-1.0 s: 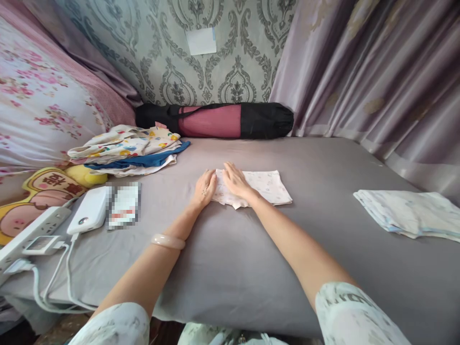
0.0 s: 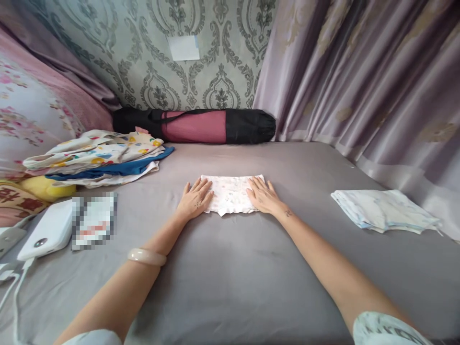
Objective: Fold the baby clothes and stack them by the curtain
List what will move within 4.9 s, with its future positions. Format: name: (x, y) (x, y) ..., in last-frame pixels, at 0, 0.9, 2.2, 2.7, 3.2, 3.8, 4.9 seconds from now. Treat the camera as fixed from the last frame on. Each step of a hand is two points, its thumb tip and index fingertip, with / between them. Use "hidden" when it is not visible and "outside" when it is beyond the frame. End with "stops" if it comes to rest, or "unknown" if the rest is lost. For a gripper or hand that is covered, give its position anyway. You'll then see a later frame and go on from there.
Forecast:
pale pink patterned baby garment: (234, 194) (234, 194) (234, 194) (233, 196) (271, 197) (393, 211) (422, 207)
left hand: (212, 192)/(212, 182) (232, 208)/(231, 190) (207, 190)/(202, 190) (208, 187)/(201, 190) unknown
right hand: (249, 190)/(249, 180) (237, 206)/(233, 190) (262, 191)/(265, 195) (262, 192)/(263, 193) (297, 191)/(297, 192) unknown

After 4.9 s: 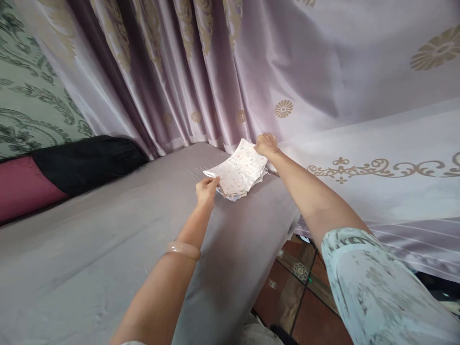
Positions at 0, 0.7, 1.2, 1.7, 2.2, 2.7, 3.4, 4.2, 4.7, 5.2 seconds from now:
left hand: (219, 177)/(219, 183) (219, 184)/(220, 192) (224, 187)/(216, 196) (229, 195)/(226, 189) (217, 190)/(218, 187) (212, 191)/(212, 187) (207, 194)/(206, 188) (89, 263)/(100, 257) outside unknown
right hand: (257, 145)/(257, 143) (255, 157)/(255, 155) (252, 158)/(251, 156) (241, 161)/(240, 160) (226, 170)/(225, 166) (225, 173)/(223, 169) (216, 187)/(208, 181) unknown

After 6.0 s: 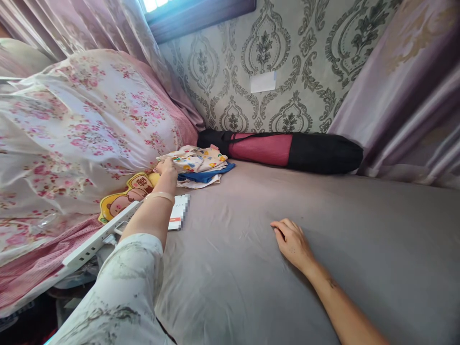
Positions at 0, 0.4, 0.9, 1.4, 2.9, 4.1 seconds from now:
white baby shirt with colorful letters: (197, 156) (200, 153) (248, 170) (291, 200) (328, 249) (284, 240)
right hand: (277, 229)/(270, 227) (278, 230)/(270, 228) (278, 227)/(271, 225) (323, 206)/(315, 199) (375, 218)/(369, 223) (349, 228)/(339, 228)

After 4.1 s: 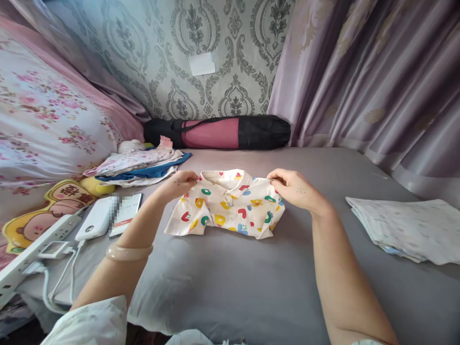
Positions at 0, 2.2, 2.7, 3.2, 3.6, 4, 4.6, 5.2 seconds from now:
white baby shirt with colorful letters: (229, 205) (240, 138) (232, 130) (242, 139) (240, 138) (241, 142) (209, 332) (237, 237)
right hand: (273, 183)/(267, 185) (311, 58)/(308, 65) (304, 52)/(301, 64) (296, 66)/(290, 73) (306, 50)/(297, 63) (335, 48)/(325, 56) unknown

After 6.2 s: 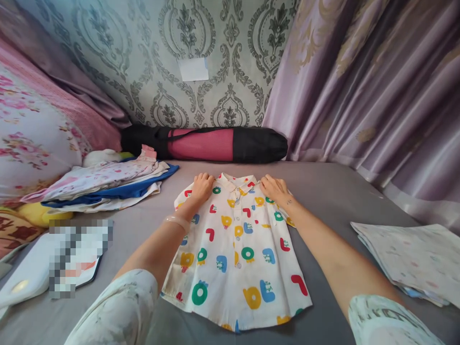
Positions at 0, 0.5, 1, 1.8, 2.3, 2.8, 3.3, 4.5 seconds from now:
left hand: (214, 181)/(214, 181) (192, 188)/(187, 191) (182, 192)/(177, 192) (220, 182)/(220, 181) stops
right hand: (262, 183)/(263, 185) (284, 191)/(287, 197) (293, 199)/(296, 201) (253, 182)/(252, 183) (253, 182)/(254, 180) (254, 185)/(251, 181) (290, 228)/(289, 234) (290, 252)/(296, 260)

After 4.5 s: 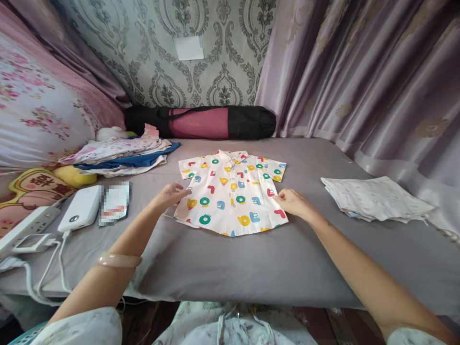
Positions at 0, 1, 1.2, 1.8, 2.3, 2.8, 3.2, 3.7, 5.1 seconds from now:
left hand: (193, 191)/(185, 191) (203, 178)/(204, 175) (219, 178)/(219, 173) (222, 188)/(219, 178) (214, 218)/(215, 204) (235, 202)/(235, 199) (247, 193)/(246, 187) (259, 179)/(258, 183) (271, 154)/(272, 154)
right hand: (273, 197)/(278, 203) (257, 182)/(253, 179) (239, 183)/(241, 174) (241, 189)/(243, 176) (244, 228)/(240, 212) (249, 211)/(243, 198) (253, 207)/(252, 194) (259, 202)/(259, 191) (278, 198)/(277, 202)

